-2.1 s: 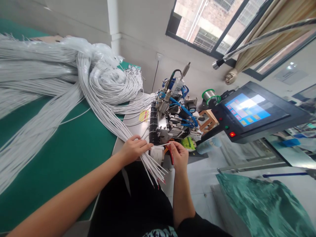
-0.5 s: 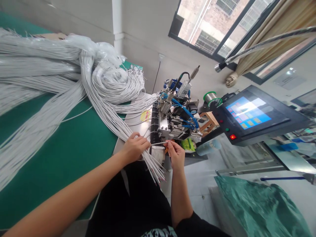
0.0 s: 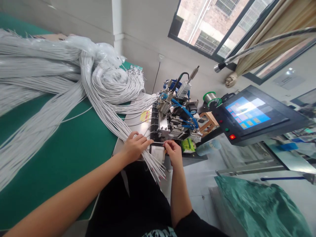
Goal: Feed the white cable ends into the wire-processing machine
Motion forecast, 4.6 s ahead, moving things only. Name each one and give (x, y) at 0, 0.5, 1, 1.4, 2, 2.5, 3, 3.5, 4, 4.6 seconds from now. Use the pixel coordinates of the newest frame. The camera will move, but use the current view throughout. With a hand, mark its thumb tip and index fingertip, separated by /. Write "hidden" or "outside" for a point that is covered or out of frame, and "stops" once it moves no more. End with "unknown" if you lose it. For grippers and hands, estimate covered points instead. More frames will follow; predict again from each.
single white cable: (157, 142) (155, 140) (155, 141) (156, 141) (154, 133) stops
left hand: (146, 144)/(151, 142) (143, 144)/(150, 141) (142, 144)/(149, 142) (143, 145)/(149, 142) (146, 142)/(151, 142) (145, 144)/(154, 141) (150, 148)/(155, 146) stops
right hand: (166, 144)/(164, 143) (164, 141)/(164, 145) (163, 141)/(164, 145) (163, 142)/(163, 145) (166, 147)/(164, 150) (170, 159)/(167, 151) (175, 145)/(172, 143) (174, 144)/(171, 143) stops

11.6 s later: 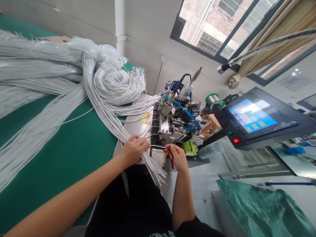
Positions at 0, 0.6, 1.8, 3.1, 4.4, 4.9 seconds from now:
bundle of white cables: (111, 120) (114, 118) (116, 120) (115, 129) (110, 121) (110, 119)
single white cable: hidden hidden hidden (159, 155) (159, 146) (158, 144)
left hand: (146, 145)/(146, 148) (146, 144)/(153, 142) (147, 144)/(151, 142) (149, 152)/(154, 148) (145, 147)/(151, 145) (142, 146)/(150, 144)

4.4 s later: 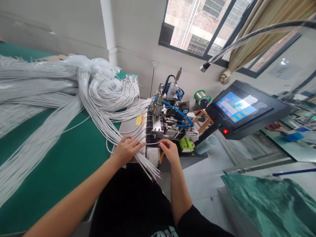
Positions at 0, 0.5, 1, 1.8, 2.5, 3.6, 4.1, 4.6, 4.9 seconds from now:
single white cable: (153, 144) (151, 142) (151, 142) (149, 134) stops
left hand: (139, 146)/(145, 143) (137, 146)/(144, 144) (136, 145)/(144, 143) (139, 145)/(144, 143) (140, 149)/(145, 147) (143, 153)/(145, 150) stops
right hand: (160, 143)/(159, 143) (159, 142)/(159, 145) (158, 142)/(159, 146) (161, 154)/(160, 160) (163, 155)/(163, 158) (168, 147)/(163, 147) stops

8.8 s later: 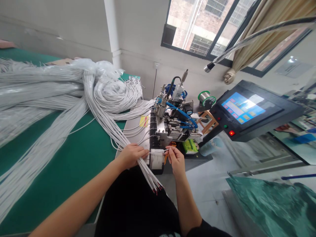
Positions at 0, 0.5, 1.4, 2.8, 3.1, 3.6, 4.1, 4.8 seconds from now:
single white cable: (157, 151) (157, 151) (156, 150) (156, 148) (156, 147) (155, 144) stops
left hand: (147, 154)/(146, 153) (147, 154)/(146, 154) (146, 152)/(145, 152) (143, 147)/(143, 150) (143, 147)/(142, 149) (143, 147)/(148, 144) (140, 147)/(147, 145) (138, 149)/(149, 145)
right hand: (170, 149)/(166, 148) (169, 149)/(166, 148) (169, 149)/(165, 148) (171, 146)/(167, 148) (166, 147)/(165, 149) (163, 144)/(163, 147) stops

